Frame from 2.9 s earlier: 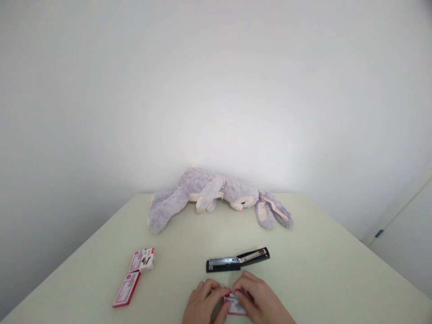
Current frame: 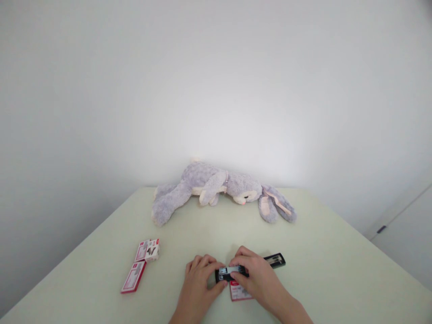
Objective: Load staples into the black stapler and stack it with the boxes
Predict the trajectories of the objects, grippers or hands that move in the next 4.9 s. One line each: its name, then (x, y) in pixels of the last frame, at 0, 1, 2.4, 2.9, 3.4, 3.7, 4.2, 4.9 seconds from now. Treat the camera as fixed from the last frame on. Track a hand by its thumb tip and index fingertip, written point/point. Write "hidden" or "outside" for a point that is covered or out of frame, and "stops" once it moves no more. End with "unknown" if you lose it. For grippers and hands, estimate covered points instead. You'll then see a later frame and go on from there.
black stapler: (248, 269) (249, 269) (254, 263) (238, 274) stops
red and white staple box with staples picture: (240, 292) (240, 292) (209, 280) (226, 288) (228, 295) stops
red staple box with white label: (134, 276) (134, 276) (134, 276) (134, 276) (157, 286) (182, 291) (230, 285) (229, 285)
left hand: (225, 284)/(227, 271) (226, 283)/(227, 270) (204, 296)/(219, 265) (222, 304)/(224, 261) (162, 292)/(161, 273) (181, 311)/(190, 278) (236, 314)/(236, 273) (146, 255)/(150, 238)
right hand: (236, 275)/(230, 272) (251, 287)/(254, 294) (249, 257)/(250, 253) (238, 273)/(235, 263) (238, 272)/(237, 262) (238, 272)/(237, 262) stops

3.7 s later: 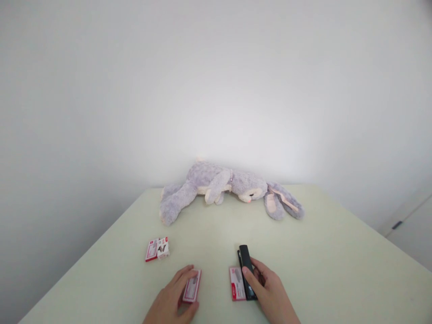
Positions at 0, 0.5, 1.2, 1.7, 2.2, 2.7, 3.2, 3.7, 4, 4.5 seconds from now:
black stapler: (246, 271) (246, 270) (246, 271) (246, 271) (247, 273) (246, 273) (246, 273) (263, 270) (313, 262) (317, 262)
red staple box with white label: (192, 286) (238, 281) (237, 281) (237, 281) hidden hidden hidden hidden hidden hidden
smaller red staple box with white label: (151, 250) (151, 250) (152, 251) (201, 277) (236, 280) (235, 279) (235, 279) (254, 279) (306, 270) (308, 268)
small white staple remover box: (163, 248) (163, 248) (163, 248) (163, 248) (163, 248) (180, 246) (233, 252) (248, 253) (293, 247) (294, 246)
left hand: (192, 305)/(199, 274) (245, 309)/(244, 270) (156, 253)/(159, 236) (197, 291)/(203, 260) (239, 294)/(238, 256) (181, 238)/(178, 238) (228, 248)/(231, 247) (247, 265)/(256, 261) (297, 260)/(303, 260) (241, 268)/(243, 252)
right hand: (246, 268)/(244, 259) (246, 268)/(243, 262) (246, 268)/(244, 263) (246, 267)/(243, 263) (254, 270)/(248, 257) (245, 307)/(251, 263) (246, 302)/(250, 263) (266, 297)/(261, 261) (316, 286)/(307, 256) (302, 288)/(295, 266)

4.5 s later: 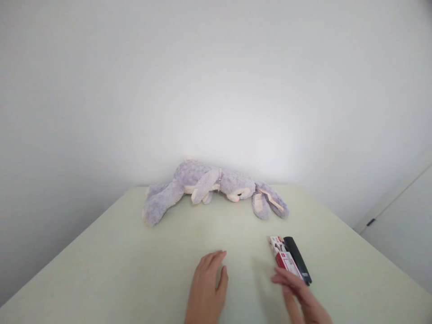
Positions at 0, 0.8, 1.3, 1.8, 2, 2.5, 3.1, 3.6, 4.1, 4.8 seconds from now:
left hand: (224, 269)/(226, 253) (205, 289)/(205, 260) (205, 288)/(205, 260) (204, 287)/(204, 259) (204, 286)/(203, 258) (204, 286)/(203, 258) (199, 281)/(203, 258) stops
right hand: (282, 287)/(277, 265) (215, 289)/(214, 262) stops

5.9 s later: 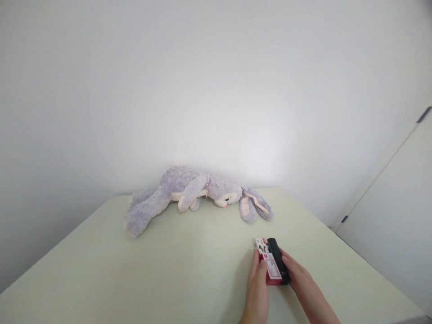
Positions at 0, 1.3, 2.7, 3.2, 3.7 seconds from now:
black stapler: (279, 261) (230, 278) (204, 284) (220, 278) (221, 278)
red and white staple box with staples picture: hidden (187, 315) (187, 315) (187, 315) (200, 313)
smaller red staple box with white label: (271, 268) (169, 266) (171, 254) stops
small white staple remover box: (263, 247) (189, 252) stops
left hand: (265, 260)/(258, 249) (172, 267)/(170, 251) unknown

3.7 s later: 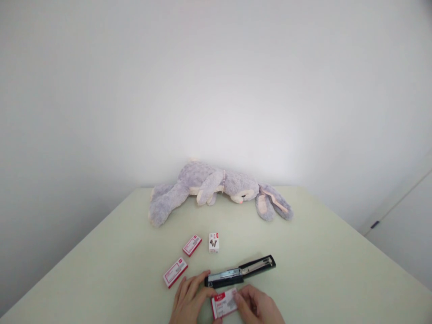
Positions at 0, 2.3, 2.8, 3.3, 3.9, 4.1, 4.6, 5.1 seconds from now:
black stapler: (240, 272) (237, 275) (215, 272) (224, 266) (233, 257) (233, 250) (221, 263) (167, 270)
red and white staple box with staples picture: (225, 303) (228, 301) (228, 301) (209, 286) (190, 271) (202, 275) (213, 276) (164, 279)
smaller red staple box with white label: (192, 245) (192, 245) (192, 245) (192, 245) (192, 244) (193, 250) (202, 247) (160, 251)
small white staple remover box: (214, 242) (214, 242) (214, 242) (214, 242) (214, 242) (214, 242) (212, 250) (168, 256)
left hand: (213, 318)/(214, 297) (216, 304)/(216, 283) unknown

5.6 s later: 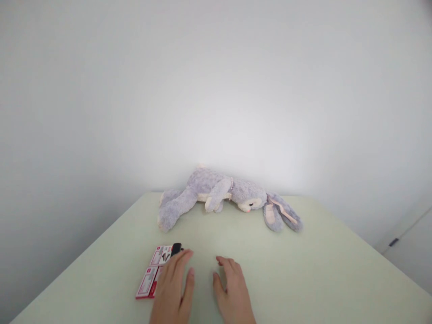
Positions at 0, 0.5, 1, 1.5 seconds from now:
left hand: (189, 274)/(191, 254) (228, 294)/(226, 267) stops
right hand: (218, 274)/(217, 259) (241, 292)/(240, 266) stops

